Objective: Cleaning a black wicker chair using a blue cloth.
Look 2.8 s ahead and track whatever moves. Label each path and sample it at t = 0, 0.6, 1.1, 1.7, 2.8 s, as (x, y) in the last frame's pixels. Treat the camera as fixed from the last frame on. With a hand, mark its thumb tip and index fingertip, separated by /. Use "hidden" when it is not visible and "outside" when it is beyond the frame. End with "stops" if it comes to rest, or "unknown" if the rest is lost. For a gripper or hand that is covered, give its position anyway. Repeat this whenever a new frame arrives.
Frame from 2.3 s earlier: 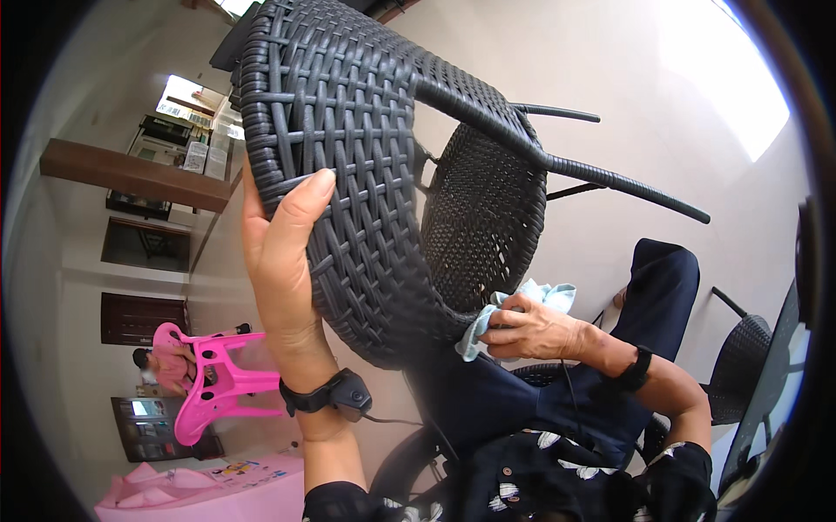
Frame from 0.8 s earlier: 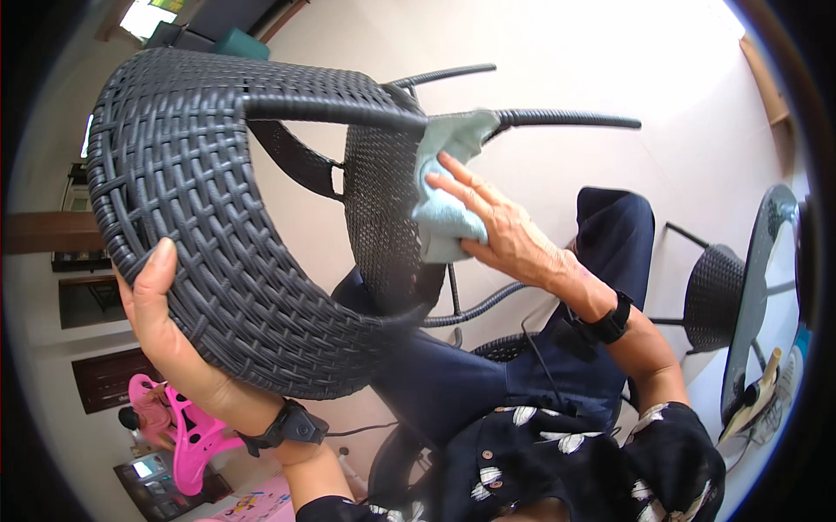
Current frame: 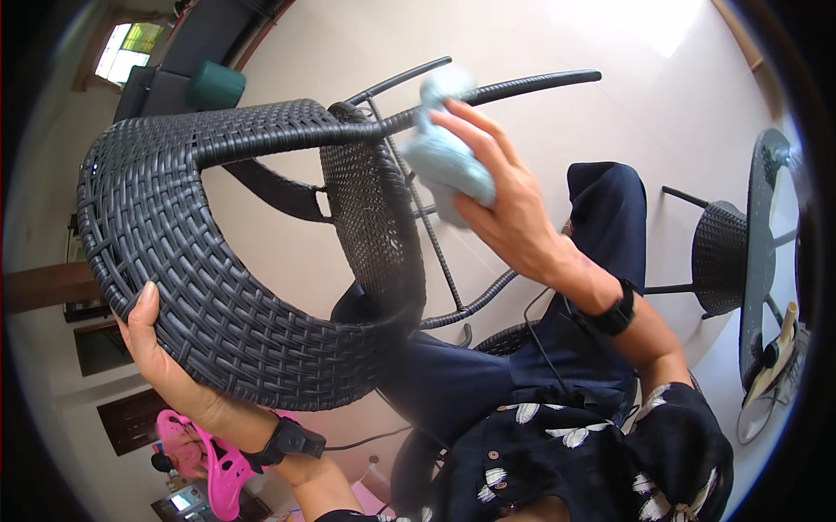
black wicker chair: (346, 215) (372, 189) (373, 184) (367, 191) (330, 217)
light blue cloth: (441, 150) (437, 138) (563, 109) (598, 113) (506, 171)
left hand: (140, 290)/(140, 256) (140, 287)/(170, 264) (136, 289)/(165, 263) (141, 308)/(161, 268) (135, 297)/(137, 257)
right hand: (461, 192)/(438, 129) (453, 144)/(429, 109) (562, 125)/(558, 88) (600, 114)/(601, 83) (511, 147)/(502, 149)

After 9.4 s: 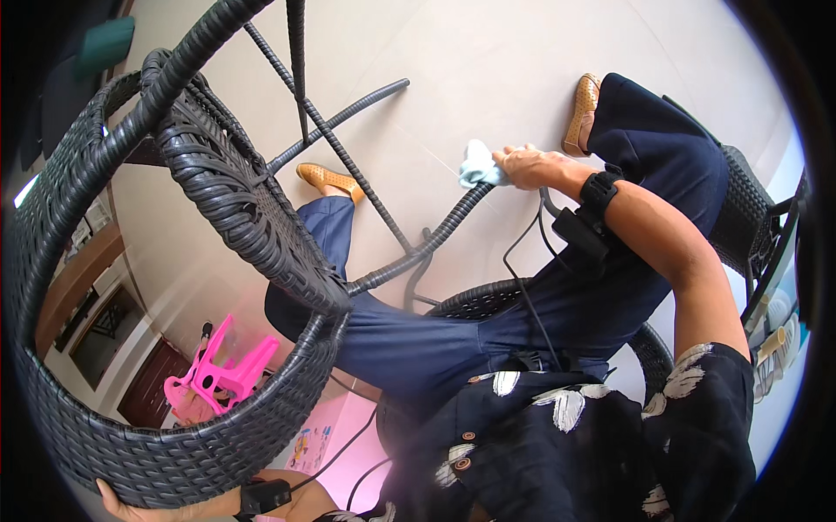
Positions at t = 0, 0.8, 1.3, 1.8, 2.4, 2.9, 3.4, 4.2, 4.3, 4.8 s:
black wicker chair: hidden (236, 175) (226, 186) (206, 175) (193, 243) (151, 218) (167, 195) (264, 62) (266, 61) (274, 54)
light blue cloth: (483, 166) (515, 138) (536, 96) (406, 217) (459, 186) (541, 150) (543, 156) (590, 124) (595, 124) (601, 96)
right hand: (517, 182)/(501, 161) (524, 141)/(523, 133) (549, 88)/(547, 79) (432, 236)/(407, 179) (441, 220)/(436, 183) (484, 185)/(493, 164) (516, 166)/(532, 145) (563, 112)/(569, 74) (565, 109)/(570, 75) (567, 95)/(565, 65)

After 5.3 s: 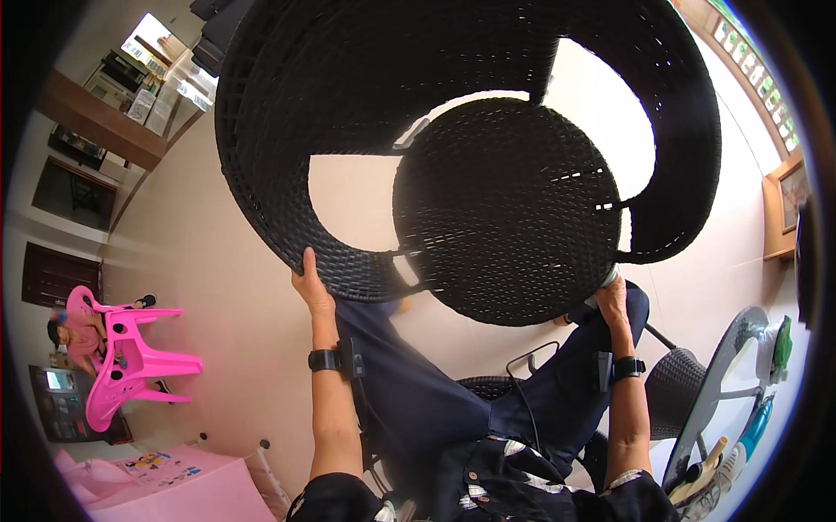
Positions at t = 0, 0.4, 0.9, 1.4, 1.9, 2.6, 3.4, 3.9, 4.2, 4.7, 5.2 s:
black wicker chair: (494, 159) (493, 159) (494, 163) (501, 171) (496, 173) (493, 197) (499, 205) (489, 211) (478, 212) (465, 206) (466, 195)
light blue cloth: (605, 283) (606, 283) (650, 301) (636, 326) (630, 289) (623, 263) (617, 256) (615, 248) (614, 246) (475, 226) (408, 213)
left hand: (308, 248)/(305, 243) (309, 249)/(305, 242) (311, 249)/(310, 241) (307, 251)/(306, 241) (297, 257)/(295, 247) (298, 242)/(299, 235) (305, 215)/(309, 215) (312, 210)/(314, 212) (314, 208)/(317, 219) (319, 212)/(323, 226) (318, 215)/(321, 224)
right hand: (588, 279)/(593, 261) (594, 278)/(597, 262) (668, 271)/(662, 264) (659, 296)/(659, 288) (653, 263)/(649, 261) (642, 234)/(636, 242) (631, 220)/(633, 236) (628, 218)/(636, 228) (577, 271)/(595, 240) (456, 267)/(460, 232) (414, 234)/(399, 212)

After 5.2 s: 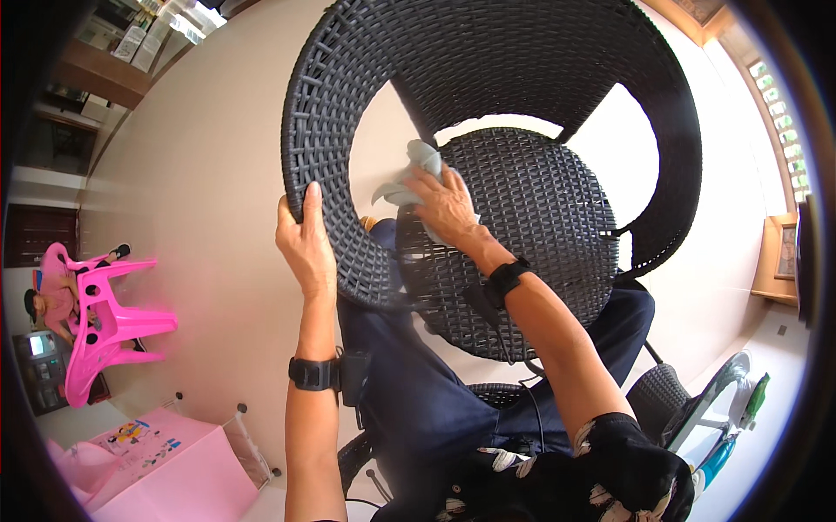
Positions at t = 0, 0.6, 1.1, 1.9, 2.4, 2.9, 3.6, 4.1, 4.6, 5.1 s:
black wicker chair: (503, 183) (493, 179) (511, 180) (508, 198) (511, 207) (515, 202) (514, 194) (504, 185) (521, 180) (516, 183)
light blue cloth: (418, 180) (532, 149) (479, 170) (574, 234) (488, 263) (450, 296) (574, 244) (595, 240) (467, 275) (380, 253)
left hand: (312, 184)/(315, 193) (310, 187)/(316, 193) (305, 184)/(310, 190) (308, 180)/(310, 190) (309, 174)/(313, 187) (305, 175)/(306, 176) stops
right hand: (422, 205)/(408, 178) (502, 164)/(518, 138) (460, 163)/(453, 136) (567, 237)/(585, 210) (463, 311)/(471, 267) (476, 348)/(447, 319) (597, 283)/(578, 251) (586, 289)/(590, 250) (428, 311)/(435, 272) (371, 302)/(367, 259)

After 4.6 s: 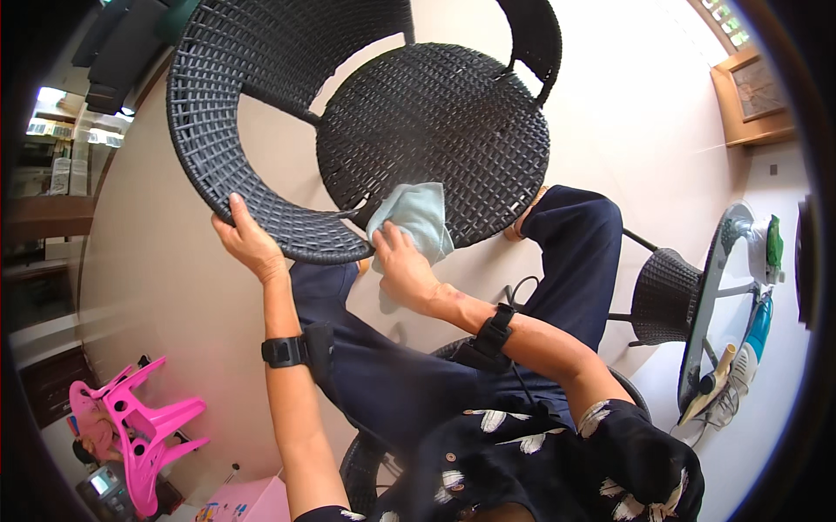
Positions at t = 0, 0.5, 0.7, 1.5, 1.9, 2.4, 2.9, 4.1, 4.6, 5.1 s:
black wicker chair: (411, 111) (408, 116) (399, 119) (393, 123) (391, 119) (380, 104) (386, 93) (395, 141) (401, 137) (401, 137)
light blue cloth: (413, 222) (311, 231) (354, 209) (401, 204) (507, 125) (530, 14) (548, 49) (549, 199) (550, 223) (528, 253)
left hand: (232, 191)/(230, 194) (233, 189)/(230, 193) (233, 188)/(231, 193) (239, 183)/(237, 190) (235, 190)/(238, 195) (231, 198)/(233, 202) (236, 196)/(238, 200) (218, 188)/(218, 204) (325, 261)/(300, 256) (312, 289)/(302, 304)
right hand: (393, 272)/(382, 232) (323, 279)/(300, 240) (371, 221)/(353, 197) (437, 233)/(409, 229) (530, 159)/(501, 137) (557, 24)/outside (537, 55)/(563, 25) (549, 194)/(558, 180) (550, 218)/(547, 202) (531, 257)/(543, 232)

